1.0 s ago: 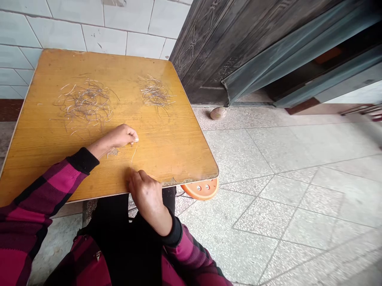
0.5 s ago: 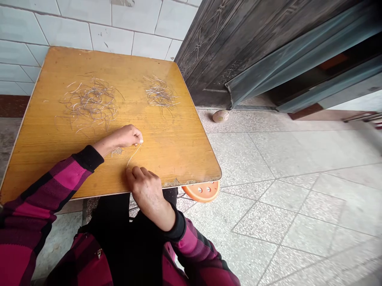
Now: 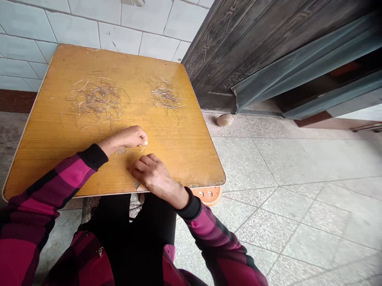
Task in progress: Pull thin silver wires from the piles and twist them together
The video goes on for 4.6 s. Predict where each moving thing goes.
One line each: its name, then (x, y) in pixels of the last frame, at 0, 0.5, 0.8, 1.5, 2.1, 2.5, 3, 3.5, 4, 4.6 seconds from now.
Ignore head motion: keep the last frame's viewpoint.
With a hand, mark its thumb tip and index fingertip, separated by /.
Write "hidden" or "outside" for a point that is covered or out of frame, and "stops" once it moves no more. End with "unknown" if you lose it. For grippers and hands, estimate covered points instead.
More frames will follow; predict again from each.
thin silver wire: (140, 153) (140, 154) (137, 152) (138, 153) (138, 153) (137, 155) (137, 157) (131, 162) (132, 160) (133, 156)
left hand: (142, 144)/(141, 147) (145, 143)/(145, 147) (135, 134)/(136, 135) (135, 169)/(136, 145) (135, 169)/(134, 147) (136, 168)/(134, 146) (135, 162)/(131, 138) (105, 128)/(103, 119) (102, 126)/(101, 118) (100, 124)/(101, 118)
right hand: (133, 171)/(133, 173) (135, 171)/(128, 169) (134, 172)/(130, 170) (154, 170)/(148, 163) (146, 189)/(146, 165) (136, 172)/(136, 144) (142, 172)/(143, 142) (154, 172)/(150, 163) (146, 164)/(148, 168) (148, 159)/(150, 163)

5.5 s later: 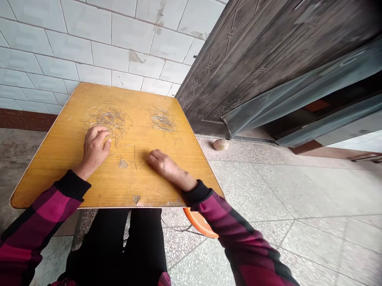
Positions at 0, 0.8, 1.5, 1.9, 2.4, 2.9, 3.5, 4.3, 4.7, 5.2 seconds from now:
thin silver wire: (135, 160) (149, 148) (160, 138) stops
long thin silver wire: hidden hidden (117, 142) (132, 159) (143, 158) (158, 173) (160, 172) (159, 168) (157, 167) (151, 166)
left hand: (109, 140)/(111, 137) (112, 145)/(116, 141) (93, 134)/(97, 134) (107, 138)/(108, 140) (131, 160)/(129, 166) (134, 168)/(132, 173) (135, 168)/(136, 166) (125, 158)/(125, 163) (133, 159)/(133, 165) (135, 158)/(134, 160)
right hand: (149, 160)/(150, 163) (150, 153)/(151, 138) (118, 154)/(117, 156) (141, 159)/(140, 163) (145, 171)/(145, 166) (139, 165)/(140, 168) (144, 160)/(141, 164) (148, 156)/(146, 161) (142, 160)/(139, 159) (149, 170)/(144, 163)

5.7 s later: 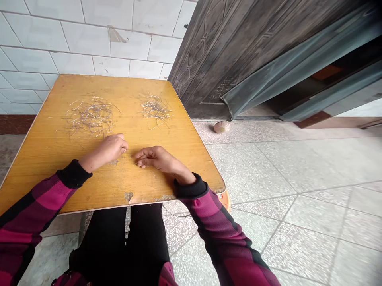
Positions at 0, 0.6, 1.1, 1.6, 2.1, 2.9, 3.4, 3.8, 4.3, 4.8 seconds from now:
long thin silver wire: (140, 160) (134, 163) (131, 168) (141, 154) (148, 157) (149, 158) (143, 163) stops
left hand: (123, 148)/(122, 155) (122, 147)/(125, 151) (124, 148)/(126, 152) (130, 151)/(131, 153) (135, 150)/(132, 150) (127, 157)/(123, 162) (127, 165)/(122, 170) (127, 166)/(119, 171) (129, 159)/(129, 163) (131, 155)/(127, 161)
right hand: (139, 163)/(134, 160) (138, 163)/(137, 166) (133, 170)/(132, 173) (137, 157)/(140, 159) (137, 153)/(139, 156) (140, 160)/(141, 160) (142, 163)/(140, 166) (144, 165)/(142, 168) (142, 161)/(139, 163) (135, 160)/(135, 163)

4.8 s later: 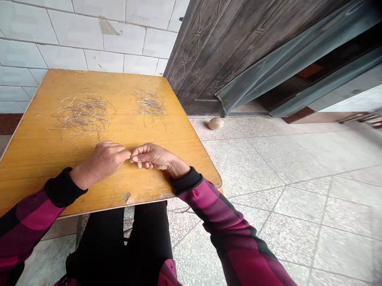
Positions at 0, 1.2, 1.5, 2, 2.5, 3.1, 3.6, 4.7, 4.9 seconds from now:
long thin silver wire: (141, 160) (135, 163) (132, 153) (131, 155) (136, 162) (141, 167) (142, 174) (141, 153) (141, 151)
left hand: (127, 154)/(123, 160) (120, 149)/(119, 158) (117, 146)/(116, 153) (117, 151)/(118, 156) (120, 154)/(120, 159) (120, 153)/(119, 159) (134, 160)/(134, 165) (123, 154)/(124, 160) (124, 153)/(123, 159)
right hand: (132, 159)/(132, 161) (134, 172)/(134, 170) (133, 157)/(136, 161) (141, 161)/(138, 163) (145, 168)/(144, 172) (154, 179)/(155, 185) (139, 171)/(143, 171) (142, 155)/(144, 156) (143, 154)/(145, 156)

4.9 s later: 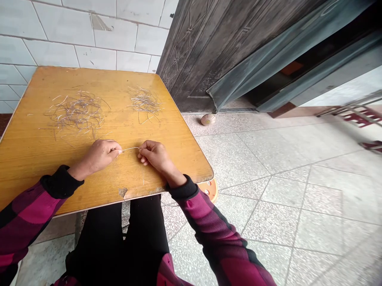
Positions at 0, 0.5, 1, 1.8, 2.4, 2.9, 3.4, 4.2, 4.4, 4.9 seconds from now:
long thin silver wire: (137, 148) (137, 148) (138, 148) (136, 148) (137, 146) (133, 147) (134, 148) (128, 147) (128, 148) (133, 149)
left hand: (120, 150)/(119, 156) (120, 150)/(120, 157) (120, 145)/(120, 145) (121, 148)/(124, 146) (122, 168)/(122, 175) (120, 164)/(113, 173) (125, 155)/(132, 151) (125, 175)/(130, 177) (132, 171)/(133, 168) (129, 162)/(131, 152)
right hand: (138, 150)/(140, 152) (137, 150)/(140, 155) (139, 149)/(141, 154) (139, 149)/(140, 154) (138, 148)/(140, 153) (138, 148)/(137, 152) (138, 146)/(140, 151) (131, 147)/(133, 150) (131, 148)/(132, 150) (135, 149)/(135, 150)

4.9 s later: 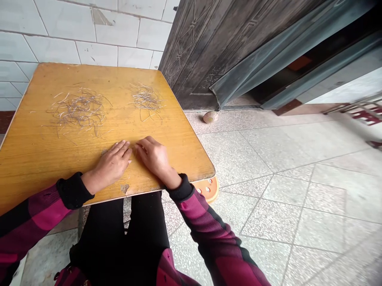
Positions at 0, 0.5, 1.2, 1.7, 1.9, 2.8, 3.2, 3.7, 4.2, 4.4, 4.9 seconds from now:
left hand: (130, 159)/(132, 149) (130, 158)/(131, 150) (128, 158)/(130, 151) (128, 158)/(131, 151) (127, 157)/(131, 151) (126, 165)/(131, 152) (122, 167)/(131, 151) (122, 168)/(132, 151) (123, 168)/(133, 150) (123, 169)/(133, 150) (120, 149)/(123, 141)
right hand: (136, 146)/(136, 147) (116, 186)/(121, 185) (121, 177)/(119, 177) (113, 186)/(116, 185) (116, 183)/(115, 186) (111, 198)/(111, 194) (118, 197)/(112, 191) (135, 184)/(126, 179) (134, 168)/(133, 174) (134, 166)/(133, 171) (141, 166)/(138, 170)

